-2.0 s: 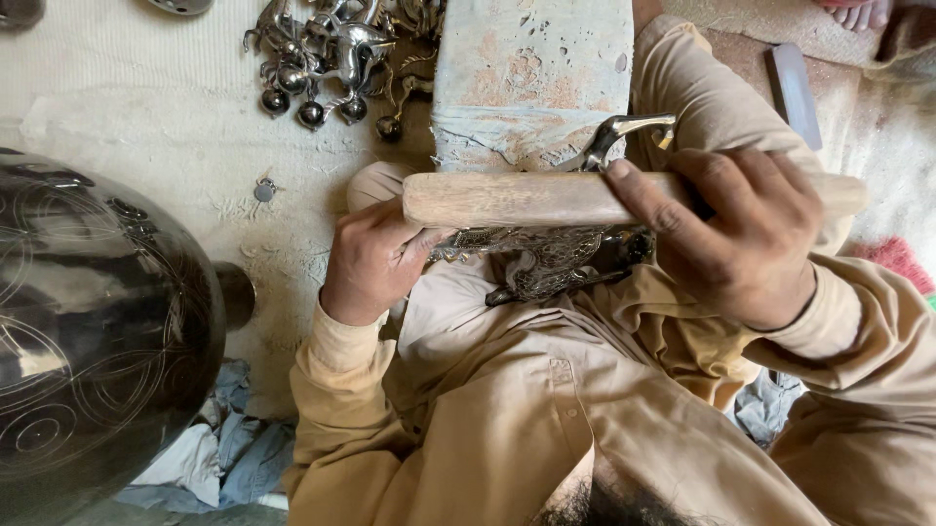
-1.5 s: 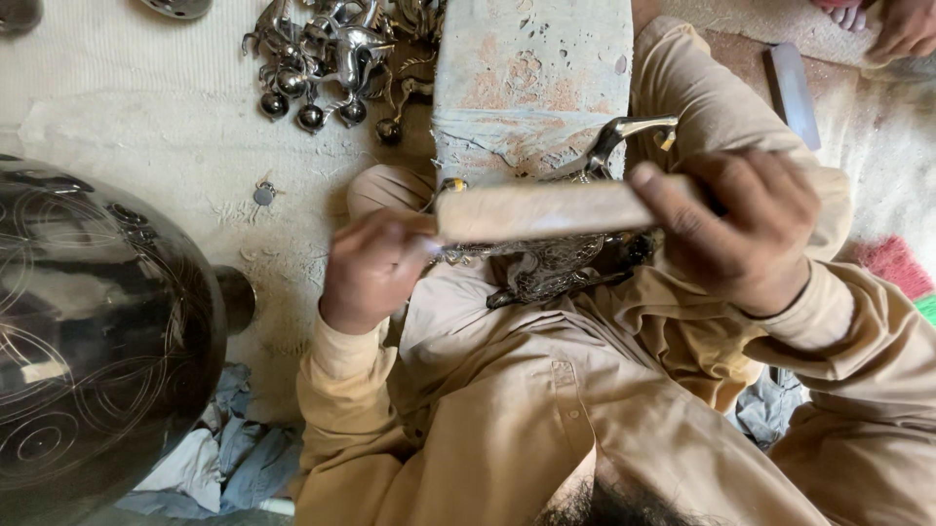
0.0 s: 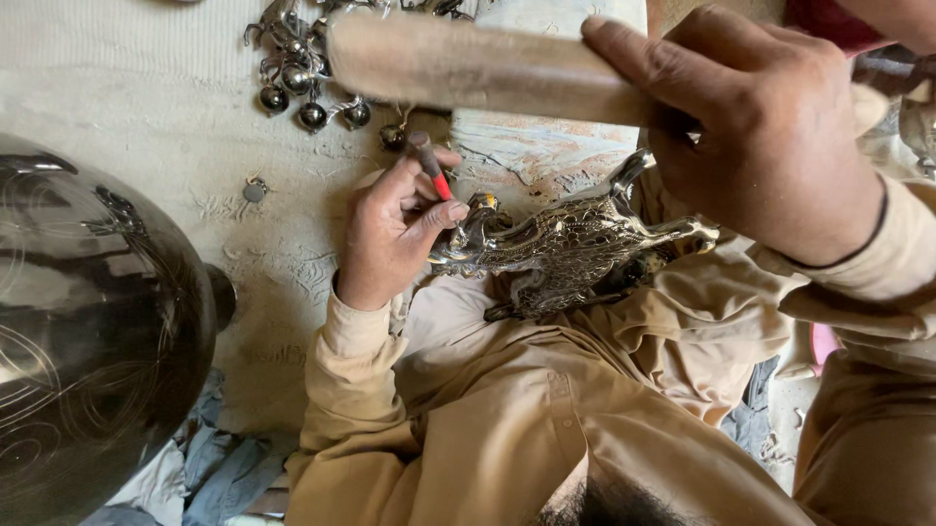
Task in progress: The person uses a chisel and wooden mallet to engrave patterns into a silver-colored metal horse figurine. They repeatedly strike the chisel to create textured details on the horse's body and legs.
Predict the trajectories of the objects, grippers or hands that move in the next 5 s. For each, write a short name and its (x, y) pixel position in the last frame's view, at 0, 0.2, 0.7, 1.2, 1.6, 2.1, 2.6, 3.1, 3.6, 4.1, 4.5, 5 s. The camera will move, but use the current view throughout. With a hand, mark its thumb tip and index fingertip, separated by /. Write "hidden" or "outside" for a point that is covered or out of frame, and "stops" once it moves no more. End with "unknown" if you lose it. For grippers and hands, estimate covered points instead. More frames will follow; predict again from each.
wooden mallet stick: (592, 82) (590, 85) (641, 99) (614, 74) (617, 80) (640, 99) (604, 60) (629, 89) (601, 56) (578, 67) (544, 49) (591, 69)
chisel with red band: (437, 180) (440, 180) (440, 179) (441, 177) (440, 177) (441, 178) (434, 176) (430, 176) (426, 176) (417, 181) (410, 185) (409, 200)
left hand: (466, 209)/(454, 161) (471, 206)/(455, 162) (471, 206)/(457, 163) (468, 207)/(457, 168) (465, 204)/(455, 166) (464, 205)/(453, 169) (459, 205)/(447, 171) (456, 205)/(445, 170) (451, 206)/(440, 172) (445, 206)/(431, 175) (441, 208)/(423, 181) (440, 210)/(418, 188)
right hand: (653, 94)/(604, 50) (655, 96)/(594, 43) (660, 113)/(605, 62) (652, 95)/(605, 51) (657, 104)/(598, 51) (649, 89)/(582, 48) (637, 93)/(571, 40) (635, 85)/(562, 52) (626, 61)/(555, 36) (589, 46)/(513, 22) (573, 31)/(487, 15) (556, 36)/(473, 54)

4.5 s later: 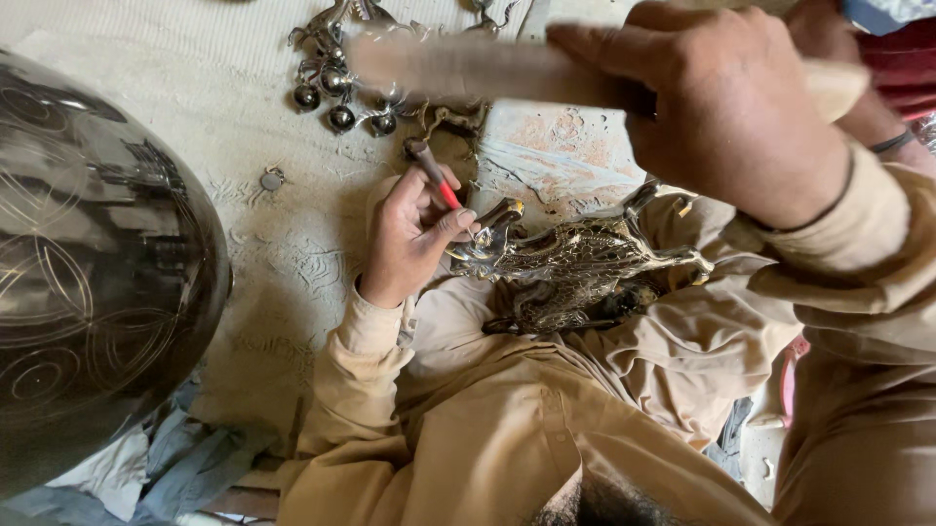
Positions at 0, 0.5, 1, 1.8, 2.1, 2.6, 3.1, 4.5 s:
wooden mallet stick: (607, 76) (650, 96) (693, 167) (636, 239) (650, 203) (651, 206) (673, 198) (652, 205)
chisel with red band: (445, 188) (440, 203) (419, 212) (481, 196) (507, 190) (485, 182) (479, 184) (479, 196)
left hand: (472, 213)/(458, 187) (469, 217)/(449, 193) (446, 218)/(431, 197) (502, 201)/(514, 181) (506, 198)/(512, 171) (493, 195)/(492, 169) (488, 195)/(486, 171) (485, 213)/(487, 189)
right hand: (633, 65)/(564, 40) (623, 65)/(548, 70) (646, 175)/(603, 127) (665, 259)/(680, 231) (673, 267)/(701, 225) (689, 231)/(699, 187) (697, 213)/(682, 160) (682, 235)/(691, 188)

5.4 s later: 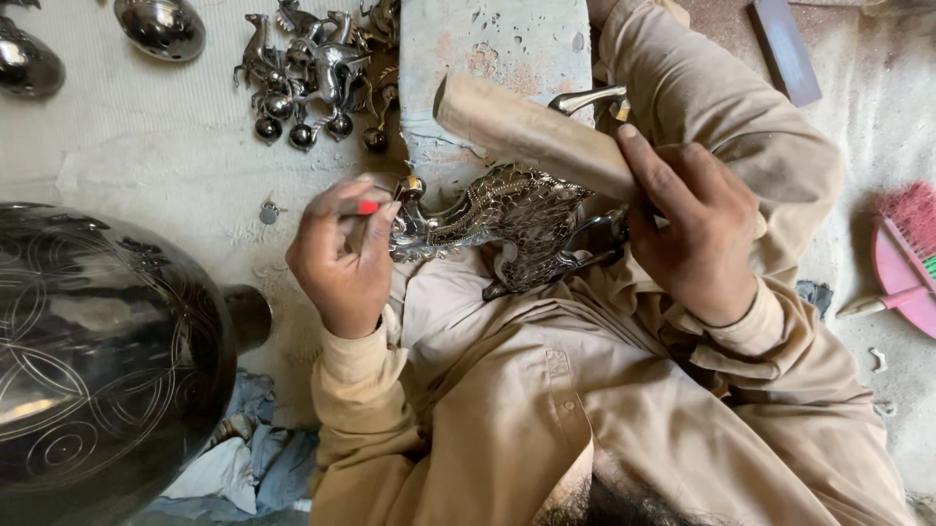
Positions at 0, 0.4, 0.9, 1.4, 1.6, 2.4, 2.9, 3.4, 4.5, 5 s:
wooden mallet stick: (578, 152) (555, 144) (546, 180) (528, 199) (543, 178) (550, 156) (550, 157) (543, 144) (523, 145) (585, 151)
chisel with red band: (367, 207) (379, 197) hidden hidden hidden (383, 197) (385, 197) (382, 192) (381, 197) (388, 199)
left hand: (391, 206)/(367, 183) (397, 196)/(371, 178) (392, 202)/(383, 192) (399, 200)/(384, 184) (397, 191)/(379, 178) (401, 190)/(379, 188) (407, 191)/(377, 172) (404, 192)/(381, 188) (405, 196)/(381, 189) (410, 200)/(386, 194)
right hand: (638, 186)/(623, 128) (601, 161)/(568, 114) (574, 178)/(512, 154) (583, 180)/(520, 174) (581, 170)/(515, 151) (554, 155)/(487, 113) (575, 143)/(497, 116) (571, 146)/(499, 115) (572, 141)/(500, 112) (560, 153)/(499, 117)

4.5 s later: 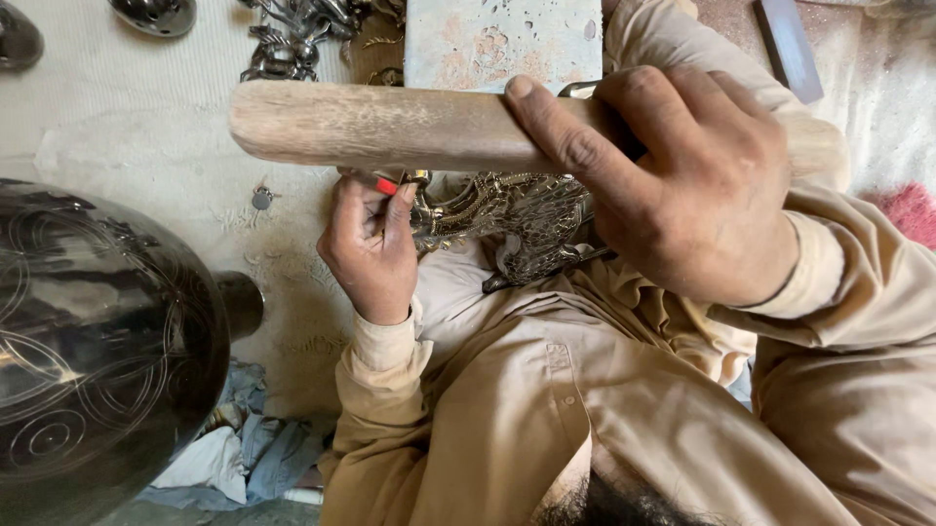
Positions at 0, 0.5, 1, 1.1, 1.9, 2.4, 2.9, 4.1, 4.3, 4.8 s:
wooden mallet stick: (541, 134) (606, 143) (580, 147) (576, 148) (552, 155) (546, 169) (566, 153) (564, 165) (566, 147) (560, 141)
chisel with red band: (385, 186) (393, 188) (397, 192) (394, 191) (408, 200) (420, 209) (393, 176) (420, 187) (419, 181) (416, 180)
left hand: (409, 186)/(386, 178) (415, 190)/(391, 183) (416, 191)/(395, 192) (418, 193)/(394, 194) (424, 204)/(403, 203) (429, 217)/(416, 205) (416, 186)/(397, 142) (431, 201)/(419, 175) (432, 198)/(424, 164) (428, 196)/(416, 167)
right hand: (592, 132)/(519, 99) (578, 144)/(517, 104) (588, 135)/(522, 102) (596, 133)/(529, 100) (597, 149)/(554, 121) (636, 167)/(577, 143) (640, 193)/(613, 118) (633, 170)/(616, 130) (631, 180)/(619, 127) (634, 175)/(619, 113)

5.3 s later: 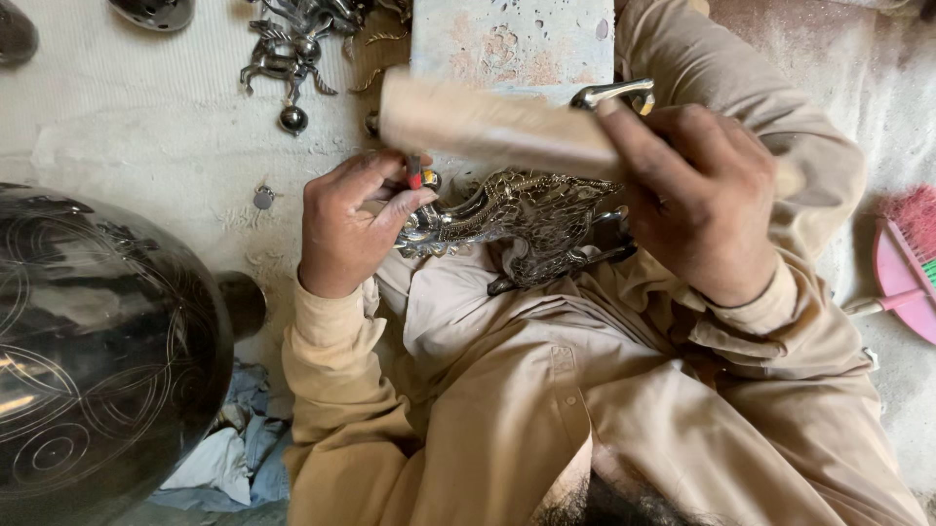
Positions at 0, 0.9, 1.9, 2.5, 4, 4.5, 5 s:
wooden mallet stick: (578, 142) (589, 131) (557, 112) (576, 126) (592, 166) stops
chisel with red band: (414, 177) (410, 170) (408, 176) (408, 182) (425, 199) (426, 198) (310, 218)
left hand: (429, 195)/(415, 155) (423, 193)/(412, 147) (423, 196)/(413, 162) (426, 199)/(412, 158) (431, 209)/(418, 184) (434, 212)/(424, 188) (343, 209)/(309, 200)
right hand: (636, 150)/(616, 103) (621, 143)/(597, 88) (631, 145)/(603, 84) (638, 150)/(604, 98) (628, 173)/(599, 133) (639, 179)/(605, 139) (646, 210)/(643, 145)

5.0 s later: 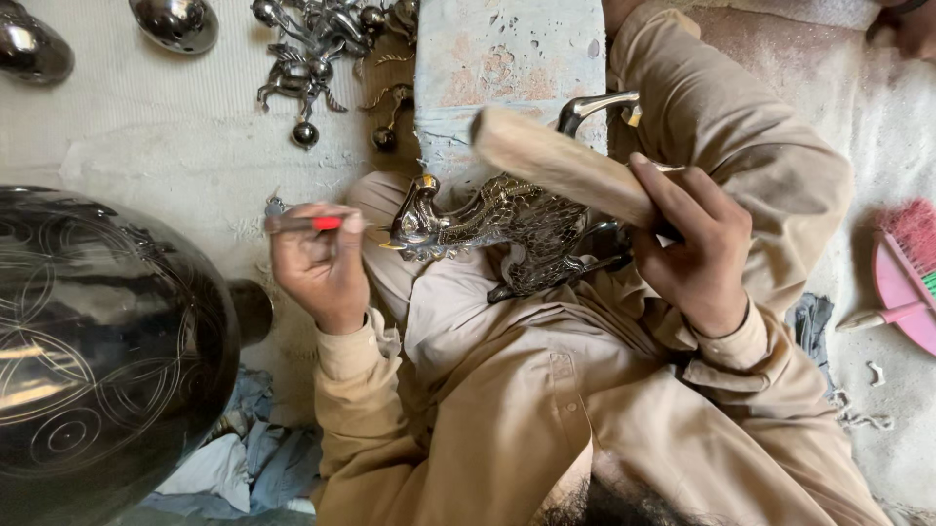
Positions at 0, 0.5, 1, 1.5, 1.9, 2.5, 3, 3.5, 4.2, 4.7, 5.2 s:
wooden mallet stick: (592, 178) (644, 217) (716, 192) (776, 193) (812, 220) (860, 249) hidden hidden (745, 172) (802, 264) (785, 241)
chisel with red band: (323, 224) (343, 185) (429, 186) (498, 215) (466, 173) (414, 104) (366, 41) (359, 111) (384, 134) (605, 125) (678, 154)
large engraved metal horse figurine: (534, 219) (534, 219) (548, 230) (605, 257) (586, 274) (651, 232) (560, 75) (486, 116) (510, 91) stops
left hand: (355, 215)/(323, 206) (370, 189)/(357, 169) (442, 203)/(450, 197) (495, 223)/(517, 241) (512, 230)/(535, 238) (587, 144)/(617, 126) (374, 73)/(398, 68) (364, 110)/(386, 112) (400, 125)/(396, 116) (622, 160)/(621, 128) (665, 185)/(697, 132)
right hand: (645, 216)/(640, 153) (611, 264)/(636, 224) (648, 236)/(685, 208) (731, 230)/(740, 177) (677, 248)/(696, 210) outside (654, 8)/outside outside (690, 225)/(738, 169) (742, 325)/(789, 275) (747, 298)/(801, 249)

